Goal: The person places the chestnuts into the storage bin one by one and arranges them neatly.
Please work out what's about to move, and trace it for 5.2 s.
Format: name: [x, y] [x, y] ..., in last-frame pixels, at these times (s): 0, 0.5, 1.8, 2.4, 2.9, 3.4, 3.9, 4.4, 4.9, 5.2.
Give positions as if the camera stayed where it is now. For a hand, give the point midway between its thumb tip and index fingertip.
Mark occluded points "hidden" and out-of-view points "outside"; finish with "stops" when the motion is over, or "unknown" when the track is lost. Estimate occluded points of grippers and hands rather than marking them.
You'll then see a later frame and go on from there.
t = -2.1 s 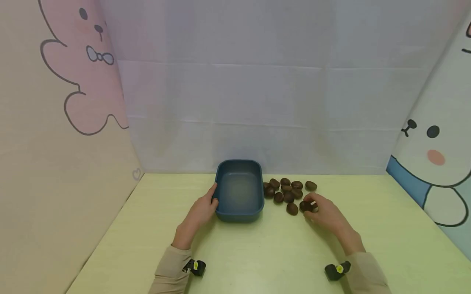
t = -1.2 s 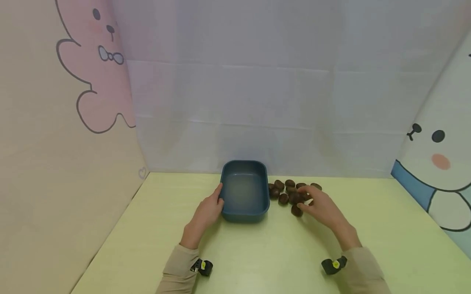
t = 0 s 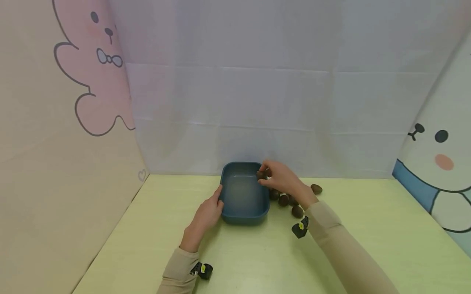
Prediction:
dark brown chestnut: [263, 175] [249, 169] [235, 171] [236, 177] [237, 182] stops
right hand: [258, 178] [243, 171] [233, 174] [242, 170] [264, 167] [284, 182] [295, 197] [296, 211] [298, 216] [296, 212]

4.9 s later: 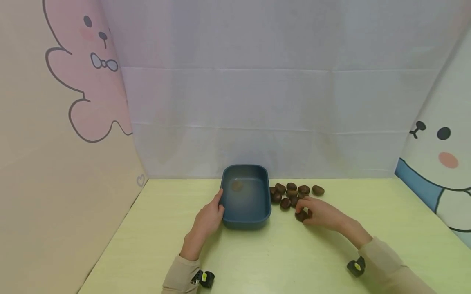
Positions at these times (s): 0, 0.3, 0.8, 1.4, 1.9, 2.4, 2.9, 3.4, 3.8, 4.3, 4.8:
dark brown chestnut: [301, 215] [300, 211] [292, 197] [263, 186] [246, 178] [237, 177] [233, 182] [235, 189] [236, 195] stops
right hand: [300, 218] [298, 214] [284, 201] [257, 190] [242, 184] [235, 182] [232, 189] [236, 188] [250, 178] [269, 185] [283, 195]

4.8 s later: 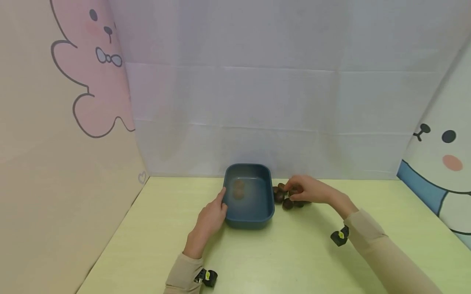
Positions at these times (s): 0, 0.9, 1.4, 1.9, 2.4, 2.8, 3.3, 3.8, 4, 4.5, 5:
dark brown chestnut: [299, 203] [298, 202] [298, 205] [289, 194] [270, 189] [256, 187] [242, 187] [237, 193] [235, 195] [238, 201] [238, 201]
right hand: [286, 195] [296, 204] [298, 206] [287, 195] [268, 191] [254, 191] [238, 193] [237, 199] [235, 200] [244, 190] [268, 184]

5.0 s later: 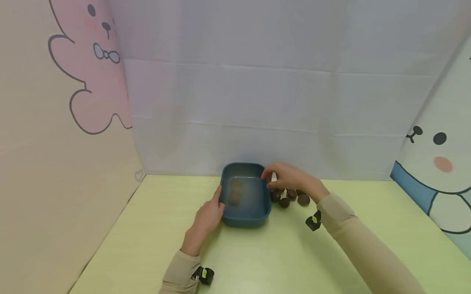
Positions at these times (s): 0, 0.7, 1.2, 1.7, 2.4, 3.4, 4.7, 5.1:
dark brown chestnut: [284, 203] [284, 203] [284, 203] [284, 203] [284, 204] [285, 201] [283, 191] [267, 192]
right hand: [264, 183] [279, 195] [284, 200] [288, 201] [285, 203] [283, 203] [280, 193] [262, 193]

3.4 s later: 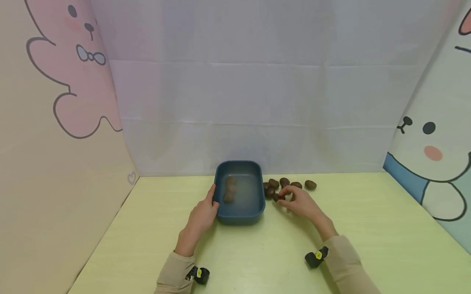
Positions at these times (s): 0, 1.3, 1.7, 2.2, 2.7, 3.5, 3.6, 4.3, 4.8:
dark brown chestnut: [279, 198] [276, 188] [261, 189] [237, 190] [229, 200] [227, 209] stops
right hand: [278, 199] [274, 190] [256, 191] [233, 195] [226, 205] [245, 190] [249, 189] [279, 185] [294, 191]

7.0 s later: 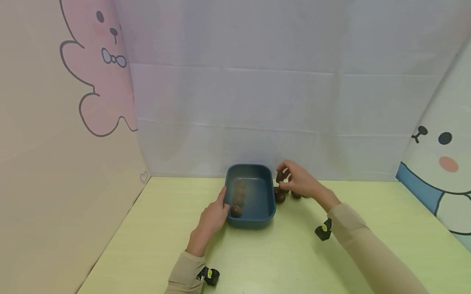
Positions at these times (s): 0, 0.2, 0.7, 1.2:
dark brown chestnut: [281, 176] [275, 174] [261, 171] [251, 174]
right hand: [277, 178] [271, 177] [256, 174] [249, 178]

